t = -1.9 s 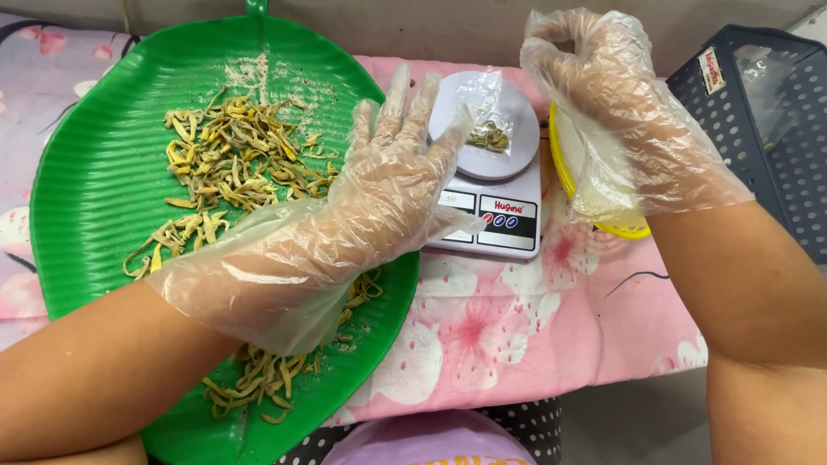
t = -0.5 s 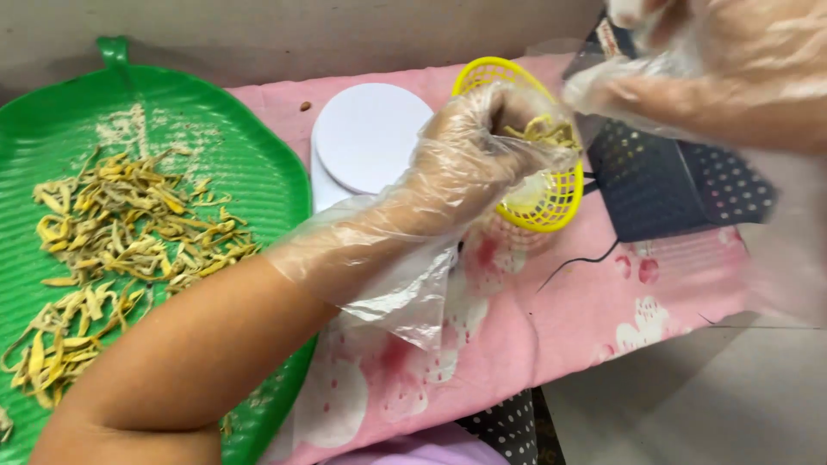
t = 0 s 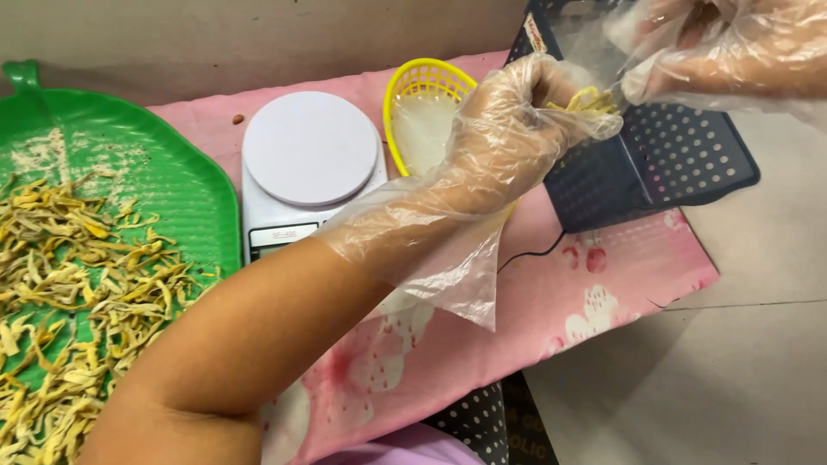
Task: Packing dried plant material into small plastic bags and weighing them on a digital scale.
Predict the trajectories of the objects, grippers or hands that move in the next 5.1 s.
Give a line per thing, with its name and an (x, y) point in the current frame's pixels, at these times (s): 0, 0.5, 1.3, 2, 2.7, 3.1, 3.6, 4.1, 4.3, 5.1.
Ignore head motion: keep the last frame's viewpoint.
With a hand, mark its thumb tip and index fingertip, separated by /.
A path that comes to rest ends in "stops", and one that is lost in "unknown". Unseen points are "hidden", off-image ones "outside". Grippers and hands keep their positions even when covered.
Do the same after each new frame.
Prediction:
small clear plastic bag of dried strips: (588, 88) (602, 103) (612, 114) (606, 112) (597, 110) (597, 110) (597, 110) hidden hidden hidden
small clear plastic bag: hidden hidden hidden hidden hidden (438, 133) (404, 134) (198, 248) (121, 279) outside
left hand: (609, 120)/(567, 119) (595, 127)/(560, 133) (440, 217)/(424, 222) (423, 195)/(408, 198) (341, 219)/(348, 180) (308, 215)/(306, 184) (317, 249)/(245, 131) (183, 271)/(167, 247) (121, 291)/(92, 252) outside

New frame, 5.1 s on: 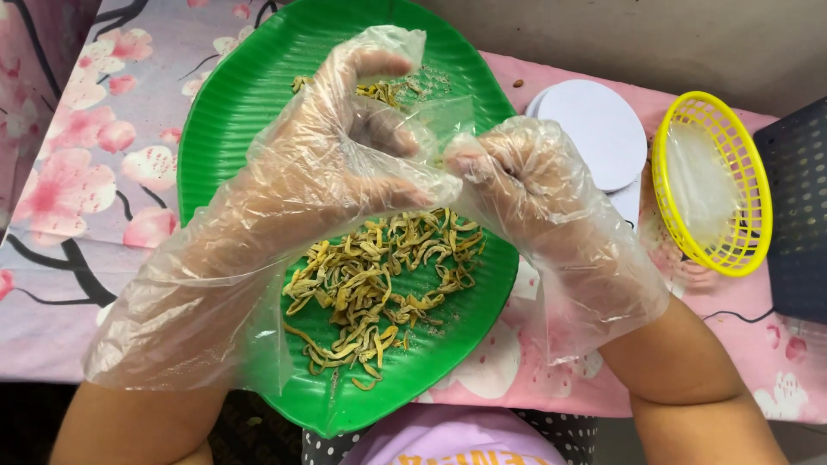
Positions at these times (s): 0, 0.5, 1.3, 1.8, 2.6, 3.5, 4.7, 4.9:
small clear plastic bag: (437, 136) (429, 162) (428, 156) (414, 127) (415, 132) (411, 116) (434, 171) (436, 174)
pinch of dried yellow plant strips: hidden hidden hidden hidden (491, 153) (482, 123) (445, 167) (453, 171)
left hand: (433, 199)/(405, 74) (425, 198)/(418, 112) (426, 205)/(428, 121) (395, 171)/(396, 90) (406, 168)/(403, 109) (413, 158)/(400, 106) (444, 183)/(458, 188) (438, 163)/(442, 186)
right hand: (457, 162)/(511, 202) (451, 190)/(451, 176) (455, 161)/(465, 189) (442, 209)/(445, 190) (502, 159)/(500, 146) (483, 134)/(505, 114) (467, 173)/(470, 167) (475, 147)/(463, 152)

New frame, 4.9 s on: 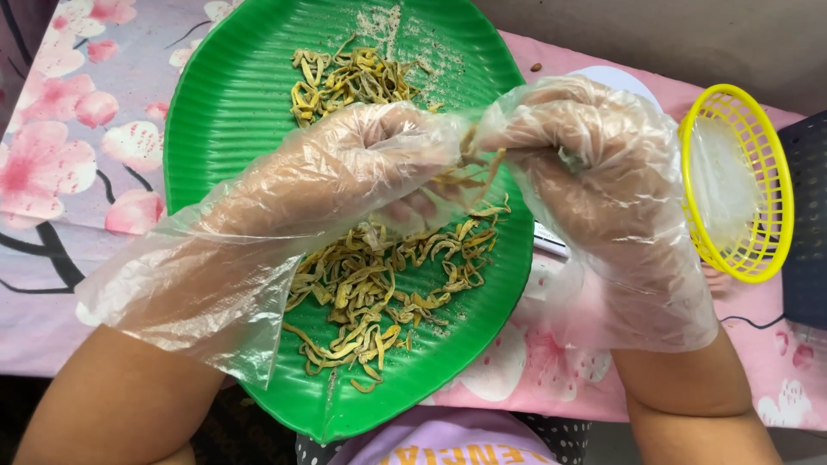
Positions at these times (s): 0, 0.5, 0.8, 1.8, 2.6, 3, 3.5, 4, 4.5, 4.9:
small clear plastic bag: (450, 168) (446, 166) (405, 95) (467, 185) (464, 187) (457, 187) (451, 196) (444, 220) (465, 127) (436, 88)
pinch of dried yellow plant strips: (468, 165) (453, 170) (408, 82) (475, 182) (468, 184) (462, 184) (453, 199) (442, 235) (446, 161) (419, 115)
left hand: (454, 157)/(456, 182) (462, 190)/(452, 180) (415, 96)/(396, 86) (463, 226)/(472, 192) (459, 151)/(491, 194) (460, 139)/(474, 194) (450, 138)/(460, 182) (461, 167)/(441, 200) (445, 148)/(427, 131) (417, 98)/(394, 84)
right hand: (495, 139)/(480, 144) (472, 152)/(464, 162) (482, 141)/(469, 108) (503, 176)/(486, 169) (497, 136)/(515, 137) (495, 152)/(508, 148) (485, 208)/(474, 174) (491, 220)/(468, 215) (514, 139)/(476, 134) (473, 161)/(476, 142)

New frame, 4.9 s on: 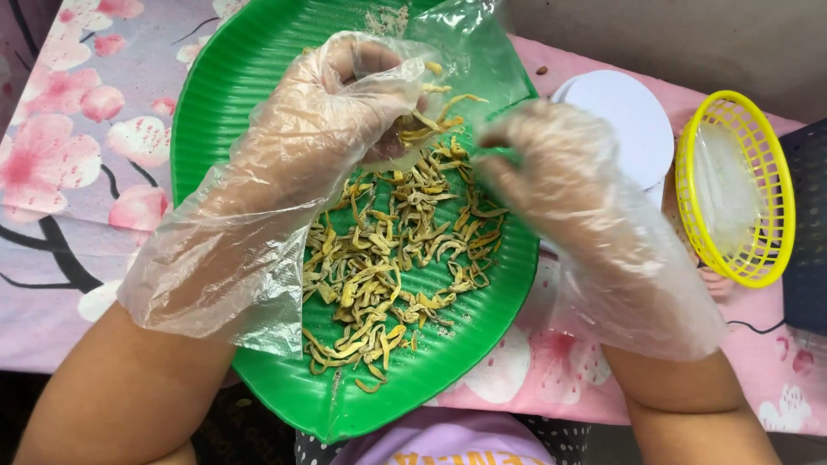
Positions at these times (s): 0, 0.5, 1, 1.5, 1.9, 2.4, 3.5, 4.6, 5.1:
small clear plastic bag: (450, 88) (451, 81) (464, 77) (465, 89) (484, 118) (492, 158) (508, 124) (520, 131) (501, 163)
pinch of dried yellow plant strips: (432, 114) (431, 101) (438, 112) (442, 118) (459, 151) (472, 194) hidden hidden hidden
pinch of dried yellow plant strips: hidden hidden hidden (575, 83) (567, 86) (507, 128) hidden hidden hidden
left hand: (431, 97)/(408, 82) (421, 88)/(393, 58) (432, 98)/(409, 74) (431, 100)/(417, 82) (445, 128)/(429, 91) (464, 170)/(448, 139) (457, 162)/(477, 133) (462, 140)/(461, 158) (466, 206)/(456, 188)
right hand: (481, 162)/(484, 143) (488, 197)/(480, 183) (453, 163)/(457, 159) (580, 93)/(603, 46) (580, 93)/(636, 60) (523, 104)/(554, 126) (541, 133)/(543, 126) (571, 111)/(611, 130) (531, 176)/(555, 112)

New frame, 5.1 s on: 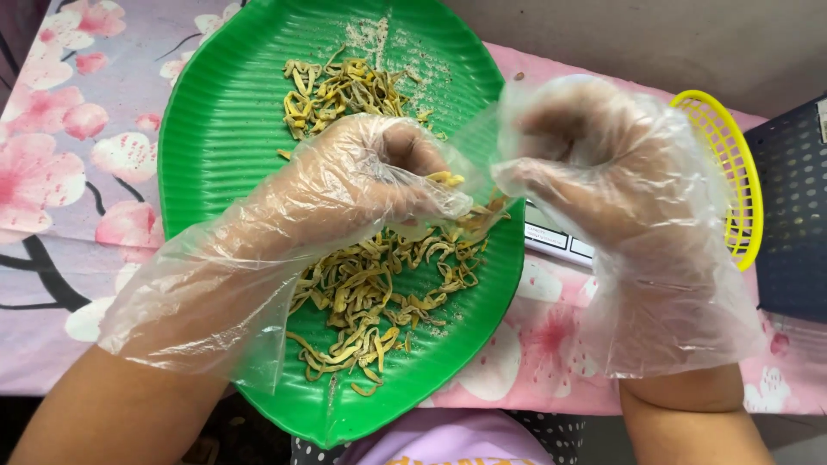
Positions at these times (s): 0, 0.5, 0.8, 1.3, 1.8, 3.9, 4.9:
small clear plastic bag: (481, 168) (646, 100) (611, 135) (611, 135) (608, 135) outside outside
left hand: (449, 210)/(439, 193) (448, 139)/(443, 163) (434, 139)/(443, 149) (441, 187)/(449, 168) (458, 233)/(468, 159) outside (793, 227)/(759, 239)
right hand: (508, 179)/(528, 118) (689, 95)/(711, 83) (697, 101)/(720, 85) (667, 100)/(685, 87) (621, 138)/(659, 123) outside outside

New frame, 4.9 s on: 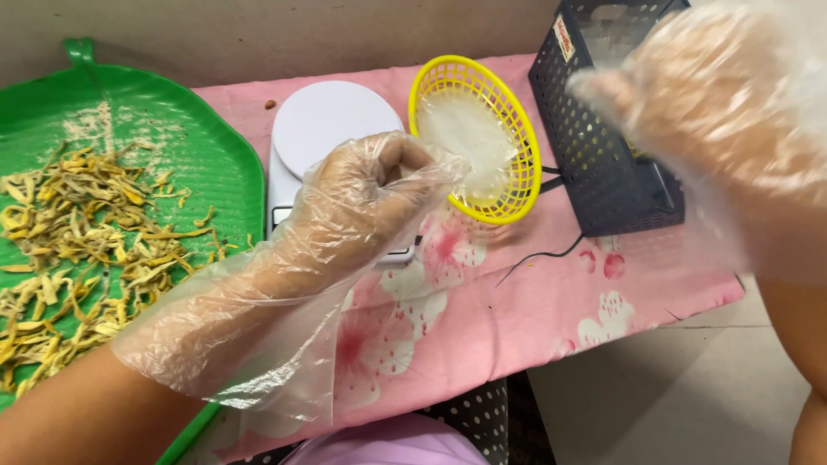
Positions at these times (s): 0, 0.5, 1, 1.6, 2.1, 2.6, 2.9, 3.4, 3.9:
small clear plastic bag: hidden hidden hidden hidden hidden (478, 129) (462, 97) (127, 183) (3, 182)
left hand: (438, 173)/(424, 194) (366, 252)/(366, 258) (236, 246)/(240, 254) (212, 238)/(217, 245) (209, 228)/(213, 239) (231, 235)/(236, 242) (232, 226)/(236, 229) (172, 218)/(140, 179) (61, 244)/(19, 275)
right hand: (601, 74)/(669, 82) (472, 105)/(495, 126) (487, 135)/(476, 108) (460, 136)/(479, 99) (462, 123)/(483, 115) (494, 115)/(488, 116) (474, 102)/(464, 66) (90, 236)/(107, 194) (62, 287)/(79, 230)

